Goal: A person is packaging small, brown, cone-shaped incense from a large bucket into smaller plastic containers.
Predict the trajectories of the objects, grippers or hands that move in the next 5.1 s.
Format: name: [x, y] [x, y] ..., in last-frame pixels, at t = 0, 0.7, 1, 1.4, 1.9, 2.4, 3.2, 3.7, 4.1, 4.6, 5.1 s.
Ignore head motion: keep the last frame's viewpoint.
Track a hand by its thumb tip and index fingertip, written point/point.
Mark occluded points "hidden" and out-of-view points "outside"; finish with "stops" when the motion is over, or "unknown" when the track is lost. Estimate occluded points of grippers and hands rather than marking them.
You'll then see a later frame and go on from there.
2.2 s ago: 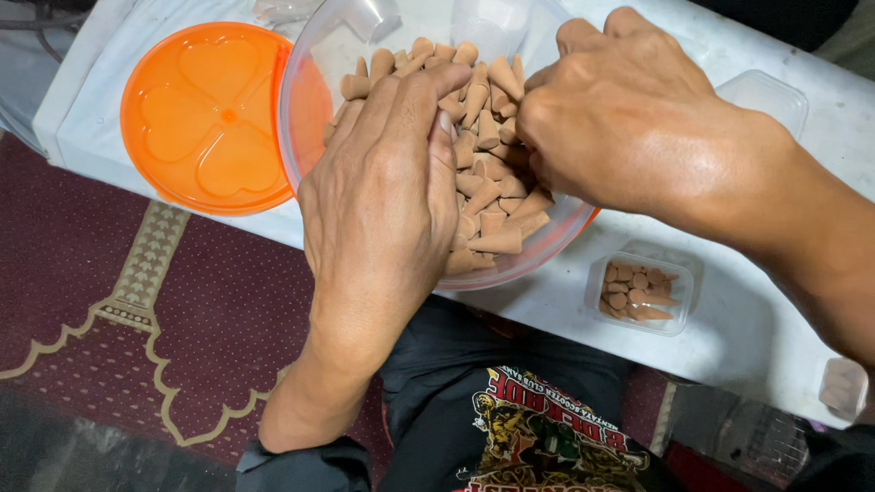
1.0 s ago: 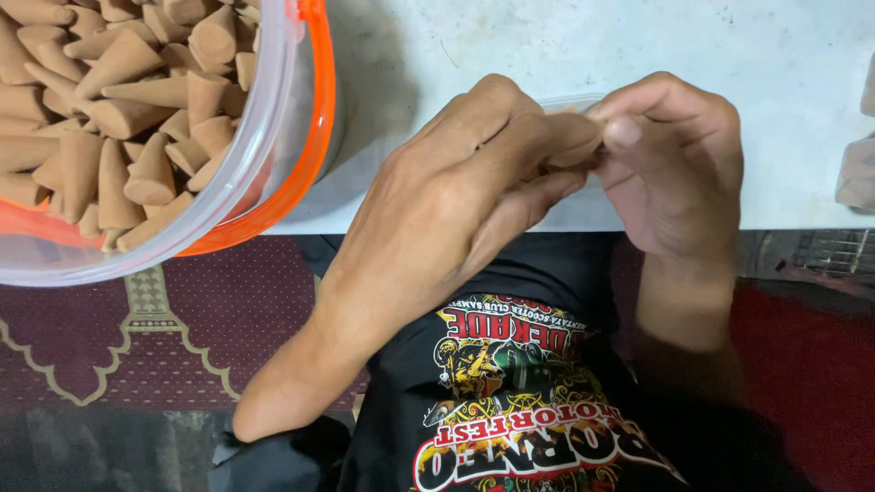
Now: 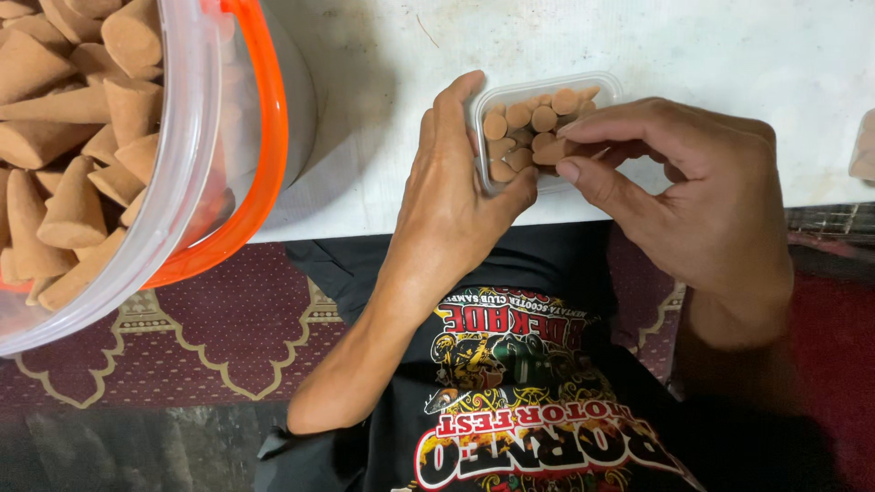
small clear plastic container: [543, 133] [528, 133] [531, 134] [541, 132] [544, 137] [539, 139] [554, 158] stops
left hand: [527, 178]/[478, 81] [507, 180]/[475, 91] [506, 175]/[479, 93] [508, 168]/[483, 91] [497, 153]/[489, 96] [493, 156]/[492, 100] [390, 301]/[346, 158] unknown
right hand: [561, 161]/[570, 135] [543, 134]/[510, 142] [533, 135]/[487, 149] [585, 133]/[528, 151] [563, 138]/[517, 153] [604, 133]/[548, 141] [531, 110]/[444, 186] outside [152, 71]/[178, 60] [172, 114]/[149, 97] [140, 50]/[139, 68]

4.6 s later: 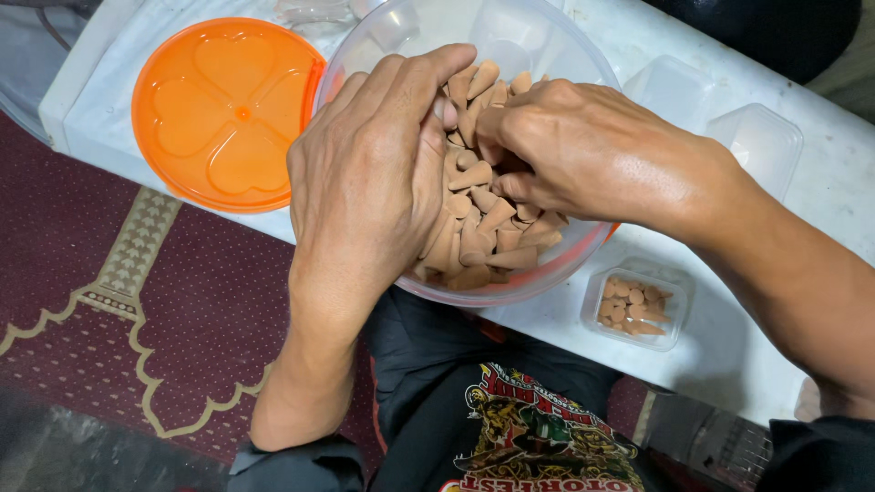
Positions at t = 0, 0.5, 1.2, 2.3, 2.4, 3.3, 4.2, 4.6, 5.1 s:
small clear plastic container: [634, 306] [634, 306] [634, 306] [634, 306] [634, 306] [637, 283] [633, 310] [656, 306] [650, 316]
brown incense cone: hidden hidden hidden [774, 307] [750, 308] [724, 303] [714, 304] [711, 296] [699, 301]
left hand: [430, 127]/[467, 59] [443, 115]/[469, 64] [452, 113]/[469, 69] [811, 300]/[790, 296] [791, 299]/[777, 295] [665, 247]/[668, 240] [663, 313]/[653, 264] [704, 279]/[704, 236] [706, 284]/[710, 273]
right hand: [524, 175]/[514, 163] [549, 148]/[527, 151] [525, 162]/[496, 114] [760, 345]/[779, 298] [723, 338]/[746, 315] [745, 313]/[734, 303] [718, 306]/[738, 312] [716, 296]/[724, 304] [730, 326]/[706, 301]

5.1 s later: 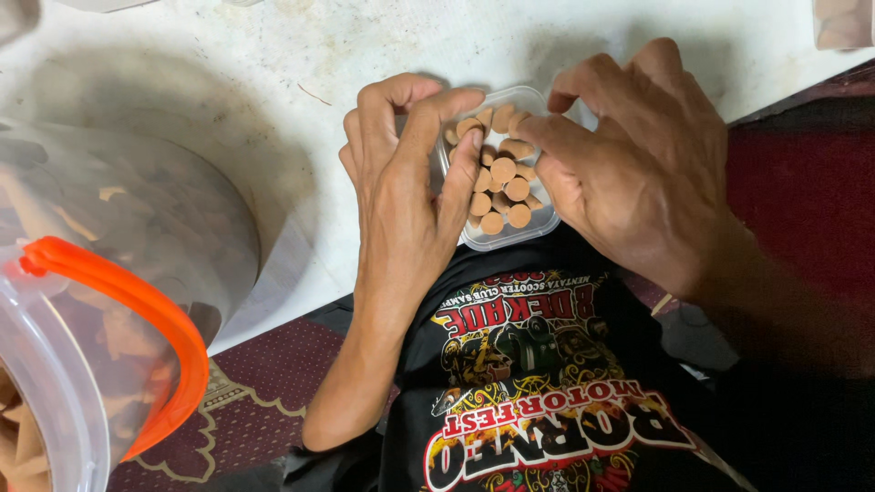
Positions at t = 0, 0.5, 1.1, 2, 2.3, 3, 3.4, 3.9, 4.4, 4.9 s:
small clear plastic container: [498, 168] [491, 167] [468, 191] [468, 191] [468, 191] [468, 191] [468, 191] [469, 171] [473, 178] [477, 178]
brown incense cone: [518, 126] [504, 127] hidden hidden hidden hidden hidden [486, 129] hidden hidden
brown incense cone: hidden hidden hidden hidden outside [134, 252] [431, 144] [538, 125] [477, 125] [475, 122]
left hand: [476, 135]/[481, 101] [455, 142]/[459, 100] outside outside outside outside [192, 278]/[227, 208] [406, 151]/[388, 82] [448, 120]/[446, 99] [450, 124]/[451, 98]
right hand: [577, 128]/[518, 128] [580, 111]/[516, 109] [75, 456]/[85, 434] outside outside [158, 249]/[115, 197] [450, 153]/[456, 115] [549, 137]/[577, 108] [488, 125]/[496, 122] [471, 122]/[477, 120]

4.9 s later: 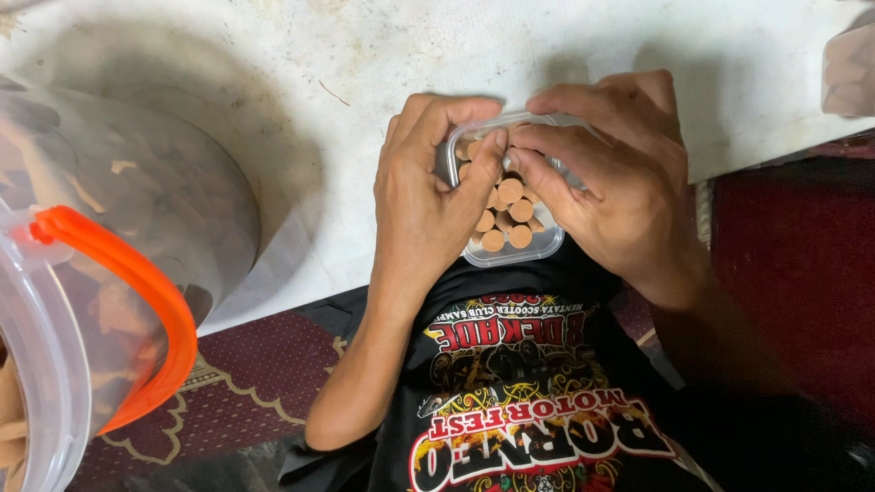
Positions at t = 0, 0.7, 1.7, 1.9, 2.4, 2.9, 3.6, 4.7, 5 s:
small clear plastic container: [505, 190] [504, 184] [506, 180] [503, 177] [492, 182] [490, 225] stops
left hand: [497, 136]/[500, 113] [493, 132]/[498, 112] [492, 130]/[500, 110] [480, 121]/[487, 95] [415, 138]/[427, 105] outside outside outside outside
right hand: [512, 138]/[522, 136] [512, 143]/[519, 137] [517, 138]/[508, 127] [515, 128]/[511, 128] [493, 131]/[483, 136] [85, 450]/[89, 437] outside [143, 465]/outside outside

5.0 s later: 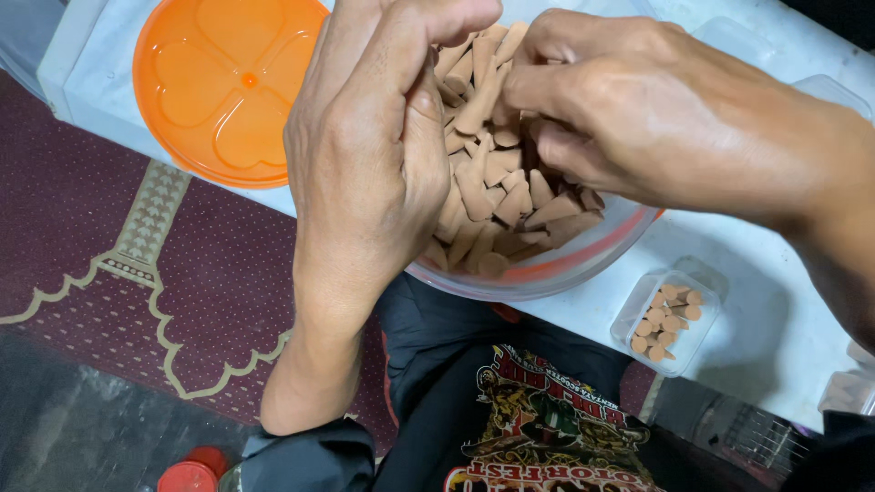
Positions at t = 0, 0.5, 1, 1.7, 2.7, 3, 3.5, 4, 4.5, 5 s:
small clear plastic container: [666, 321] [666, 321] [666, 321] [666, 321] [676, 295] [675, 295] [678, 296] [679, 297] [676, 297] [671, 296]
brown incense cone: hidden hidden [599, 185] outside [766, 276] [771, 279] stops
left hand: [414, 98]/[479, 21] [439, 82]/[494, 40] [497, 78]/[535, 59] [794, 246]/[830, 258] [698, 266]/[708, 262] [705, 275]/[697, 274] [713, 270]/[707, 267] [712, 274]/[700, 274] [707, 283]/[706, 270] [695, 295]/[700, 275]
right hand: [546, 131]/[541, 138] [508, 176]/[511, 152] [564, 181]/[553, 142] [753, 280]/[783, 268] [716, 288]/[702, 278] [714, 286]/[708, 286] [743, 291]/[727, 275] [731, 288]/[725, 277] [734, 302]/[720, 298] [717, 305]/[708, 306]

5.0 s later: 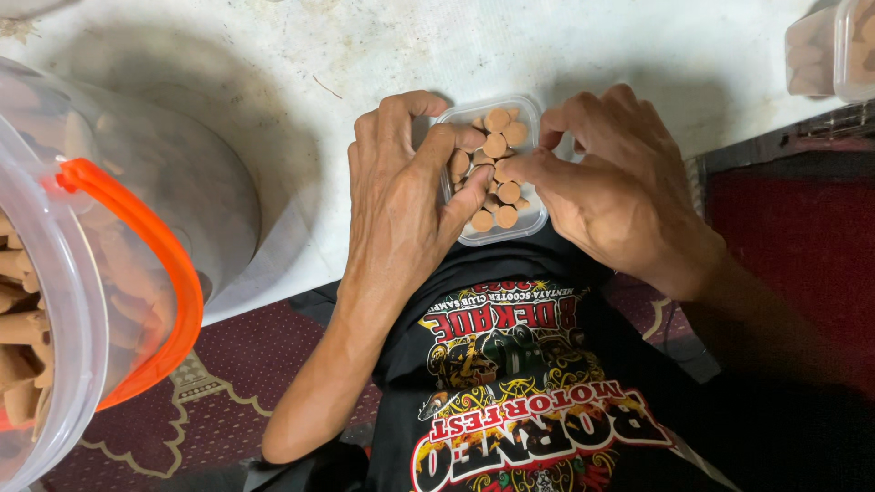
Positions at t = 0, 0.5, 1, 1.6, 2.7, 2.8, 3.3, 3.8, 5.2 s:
small clear plastic container: [494, 168] [493, 170] [494, 170] [492, 170] [489, 171] [488, 169] [497, 170] [504, 177] [384, 370]
left hand: [487, 173]/[477, 142] [470, 160]/[469, 141] [461, 166]/[466, 143] [471, 173]/[439, 106] [452, 207]/[420, 139] [450, 202]/[414, 143] [430, 178]/[439, 141] [441, 188]/[416, 132] outside
right hand: [532, 154]/[513, 172] [538, 141]/[514, 166] [550, 140]/[505, 156] [519, 174]/[534, 88] [532, 148]/[530, 80] [528, 143]/[529, 84] [492, 170]/[502, 107] [506, 160]/[505, 109] [30, 303]/[24, 286]

